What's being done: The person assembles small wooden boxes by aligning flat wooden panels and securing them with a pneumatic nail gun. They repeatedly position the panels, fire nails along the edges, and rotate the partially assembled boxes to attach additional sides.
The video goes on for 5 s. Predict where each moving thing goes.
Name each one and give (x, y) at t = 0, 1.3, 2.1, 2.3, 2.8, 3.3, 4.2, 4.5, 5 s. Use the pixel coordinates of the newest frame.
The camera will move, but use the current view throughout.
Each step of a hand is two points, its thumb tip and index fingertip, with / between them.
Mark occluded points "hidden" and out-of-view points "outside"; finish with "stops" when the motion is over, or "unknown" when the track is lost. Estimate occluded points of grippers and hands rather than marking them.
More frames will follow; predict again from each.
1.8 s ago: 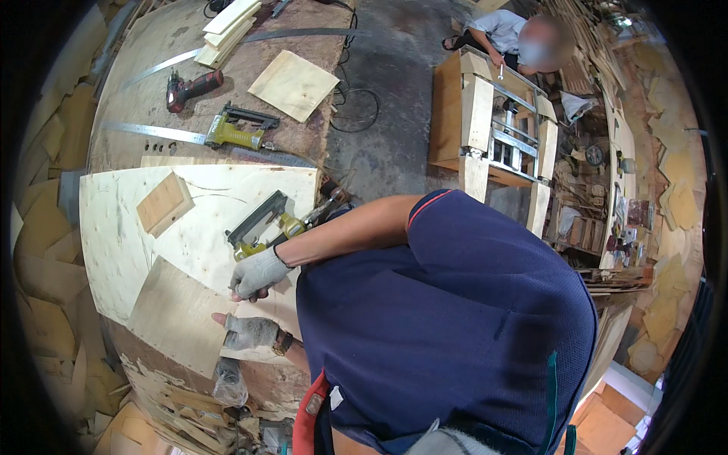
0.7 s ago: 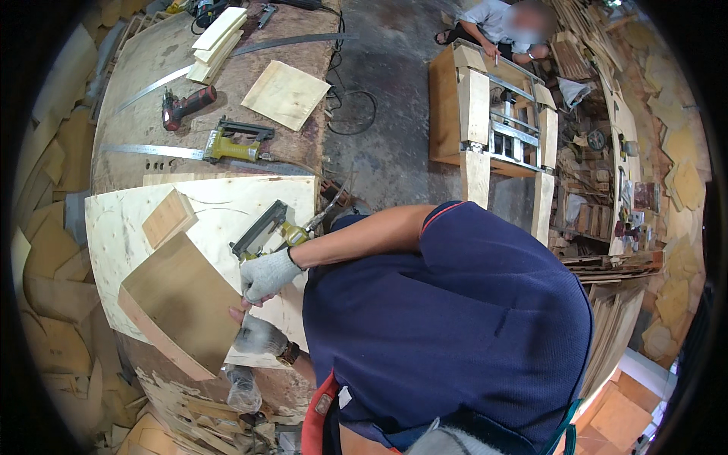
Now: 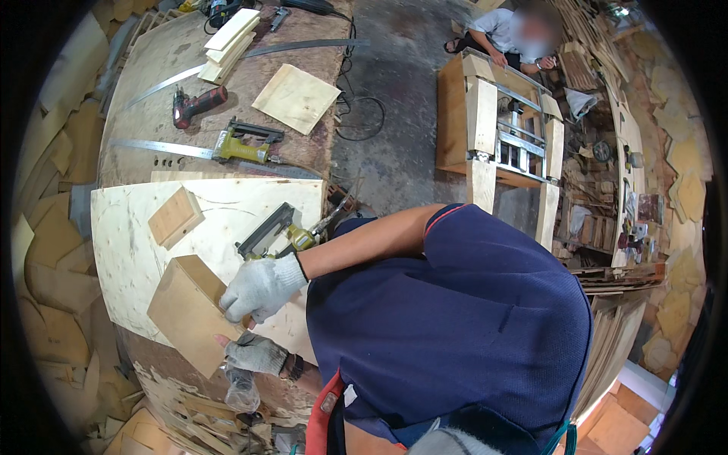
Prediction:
small wooden box: (196, 313) (212, 325) (198, 326) (196, 341) (203, 355) (204, 355) (214, 351) (225, 329) (230, 315)
yellow pneumatic nail gun: (282, 235) (282, 235) (282, 235) (282, 235) (282, 235) (282, 235) (282, 235) (274, 254) (262, 238)
left hand: (227, 333)/(211, 334) (244, 343)/(240, 334) (230, 349)/(232, 343) (234, 346)/(235, 342) (236, 352)/(247, 345) (234, 348)/(245, 341) (245, 347)/(251, 340) (246, 334)/(246, 327) (247, 318)/(250, 313)
right hand: (254, 332)/(242, 316) (247, 336)/(244, 328) (257, 337)/(248, 336) (251, 331)/(247, 325) (258, 339)/(255, 333) (246, 328)/(252, 316) (238, 302)/(246, 295) (255, 243)/(242, 234) (277, 255)/(247, 243)

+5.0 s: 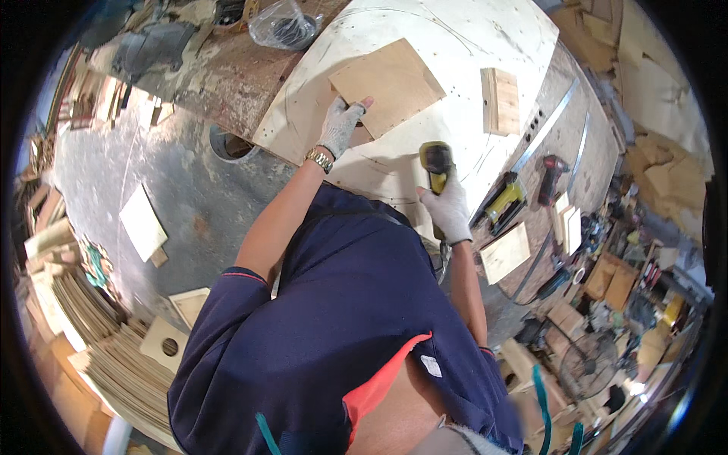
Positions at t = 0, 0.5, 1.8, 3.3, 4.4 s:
small wooden box: (387, 86) (392, 85) (392, 87) (438, 1) (438, 1)
yellow pneumatic nail gun: (437, 173) (418, 150) (440, 161) (434, 189) (434, 189)
wide square wooden panel: (505, 253) (505, 253) (505, 253) (505, 253) (484, 160)
left hand: (371, 103)/(366, 101) (378, 102)/(373, 97) (379, 103)/(370, 100) (385, 108)/(386, 83) (408, 141)/(417, 160)
right hand: (423, 188)/(447, 163) (420, 162)/(426, 143) (436, 174)/(449, 154) (480, 241)/(494, 260) (501, 210)/(478, 164)

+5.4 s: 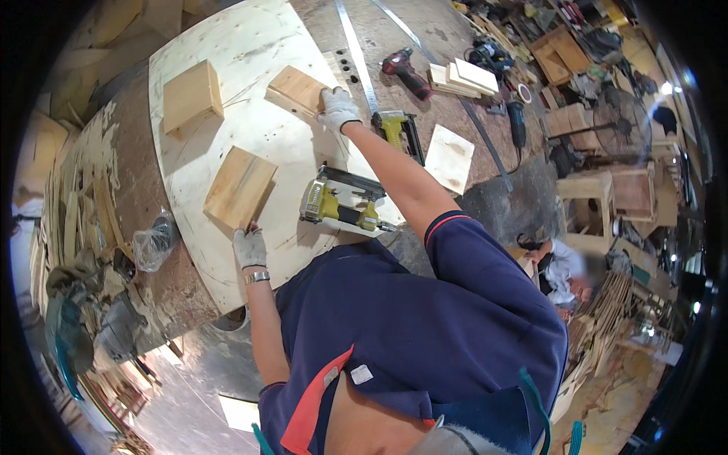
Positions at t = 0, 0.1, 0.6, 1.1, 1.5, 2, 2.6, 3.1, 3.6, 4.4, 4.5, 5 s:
wide square wooden panel: (240, 189) (237, 191) (182, 199) (220, 193) (224, 189) (227, 185) (232, 160) (227, 154) (226, 168) (230, 175) stops
narrow brown wooden panel: (298, 90) (298, 91) (258, 191) (254, 205) (249, 203) (252, 195) (252, 209) (240, 192) (256, 199) stops
left hand: (238, 220)/(239, 218) (231, 225)/(235, 222) (191, 244)/(194, 240) (212, 231)/(219, 241) (215, 226)/(221, 230) (222, 222)/(223, 218) (243, 239)/(221, 227) (225, 226)/(217, 214) (236, 218)/(233, 213) (237, 218)/(233, 224) (238, 218)/(234, 223) (229, 225)/(230, 229)
right hand: (316, 118)/(324, 96) (314, 122)/(324, 101) (278, 167)/(282, 171) (272, 178)/(274, 177) (268, 171)/(276, 168) (259, 159)/(265, 167) (277, 142)/(275, 150) (271, 137)/(269, 139) (266, 147)/(264, 145) (269, 156)/(267, 154) (271, 157)/(269, 153) (273, 163)/(272, 158)

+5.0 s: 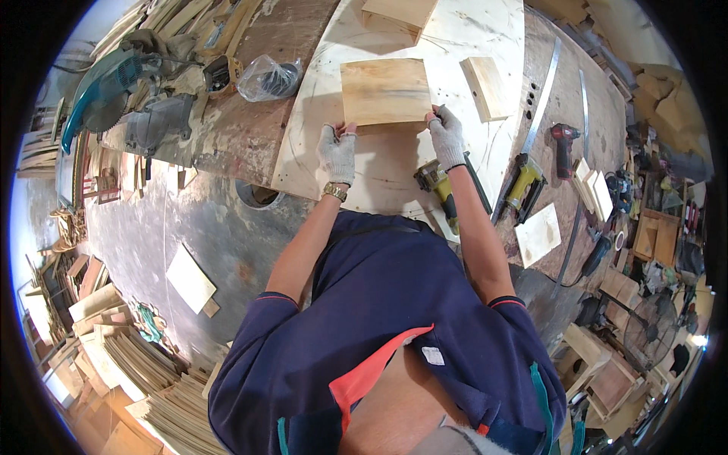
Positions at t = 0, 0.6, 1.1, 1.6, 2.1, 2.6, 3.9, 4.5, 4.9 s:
yellow pneumatic nail gun: (441, 187) (441, 187) (441, 187) (441, 187) (441, 187) (441, 187) (458, 137) (467, 142) (467, 186)
wide square wooden panel: (386, 91) (386, 92) (386, 92) (388, 90) (386, 92) (387, 92) (392, 93) (393, 92) (390, 110)
narrow brown wooden panel: (390, 127) (390, 127) (389, 128) (394, 127) (394, 128) (396, 128) (403, 128) (404, 128) (406, 143)
left hand: (351, 123)/(345, 127) (346, 123)/(347, 135) (344, 123)/(342, 133) (363, 100)/(355, 110) (361, 101)/(352, 106) (362, 102)/(355, 106) (372, 102)/(358, 108) (373, 103)/(362, 114) (370, 138)/(357, 141)
right hand: (428, 113)/(428, 108) (427, 114)/(427, 109) (427, 113)/(425, 109) (428, 113)/(426, 109) (435, 127)/(429, 111) (451, 126)/(461, 108) (462, 142)/(463, 124) (471, 149)/(474, 126) (465, 194)/(476, 176)

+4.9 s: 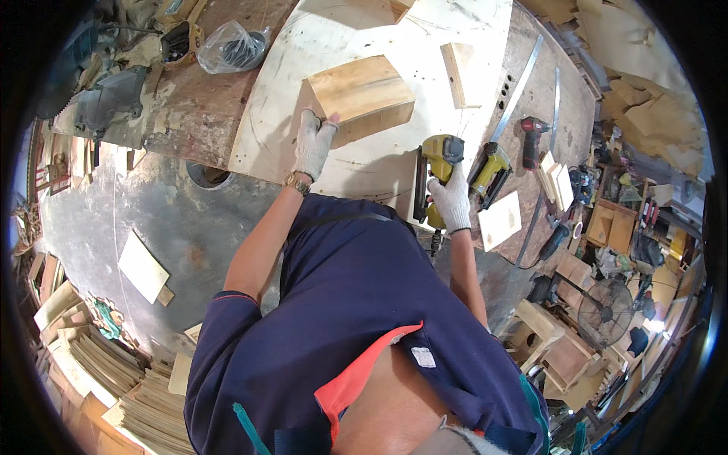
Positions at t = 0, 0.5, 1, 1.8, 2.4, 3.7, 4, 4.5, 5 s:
yellow pneumatic nail gun: (438, 173) (433, 177) (433, 176) (449, 165) (433, 151) (408, 155) (407, 152) (395, 157) (382, 159)
left hand: (337, 118)/(322, 120) (333, 129)/(327, 125) (337, 127)/(323, 100) (341, 147)/(346, 123) (342, 148)/(350, 124) (340, 147)/(351, 126) (340, 146)/(350, 130) (341, 147)/(351, 128) (342, 156)/(349, 130)
right hand: (434, 180)/(445, 162) (422, 189)/(435, 173) (422, 188)/(434, 174) (450, 179)/(451, 153) (436, 164)/(436, 140) (414, 168)/(415, 144) (412, 167)/(412, 143) (403, 172)/(403, 148) (393, 176)/(393, 149)

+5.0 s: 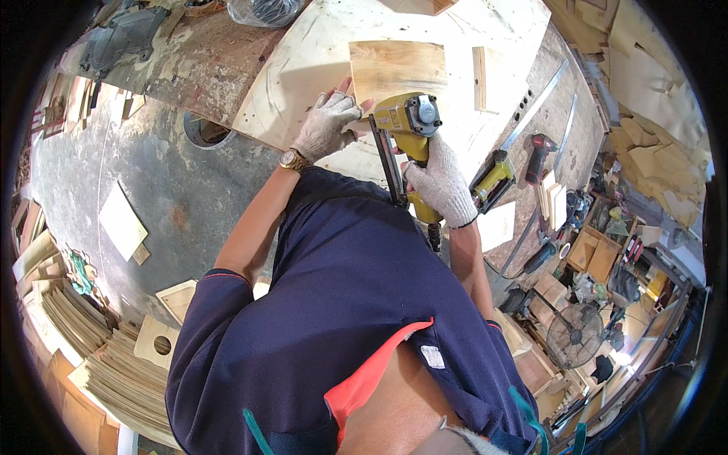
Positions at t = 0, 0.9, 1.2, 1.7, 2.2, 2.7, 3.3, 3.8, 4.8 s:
yellow pneumatic nail gun: (405, 143) (462, 151) (452, 150) (463, 150) (439, 166) (435, 173) stops
wide square wooden panel: (397, 73) (382, 82) (381, 82) (381, 81) (375, 96) (367, 113) (356, 82) (400, 50) (398, 52)
narrow pale wooden panel: (490, 78) (490, 78) (490, 78) (490, 78) (490, 78) (490, 78) (493, 79) (446, 108) (409, 92)
left hand: (354, 134)/(368, 109) (347, 128)/(351, 104) (347, 128)/(352, 104) (346, 128)/(353, 100) (342, 92)/(329, 81) (355, 90)/(343, 89) (289, 80)/(303, 82) (359, 67)/(360, 67) (364, 82)/(356, 74)
right hand: (408, 163)/(412, 137) (460, 163)/(462, 141) (451, 163)/(453, 142) (459, 160)/(463, 143) (421, 188)/(454, 159) (467, 131)/(495, 130) (490, 102)/(493, 105) (479, 129)/(462, 134) (432, 104)/(427, 104)

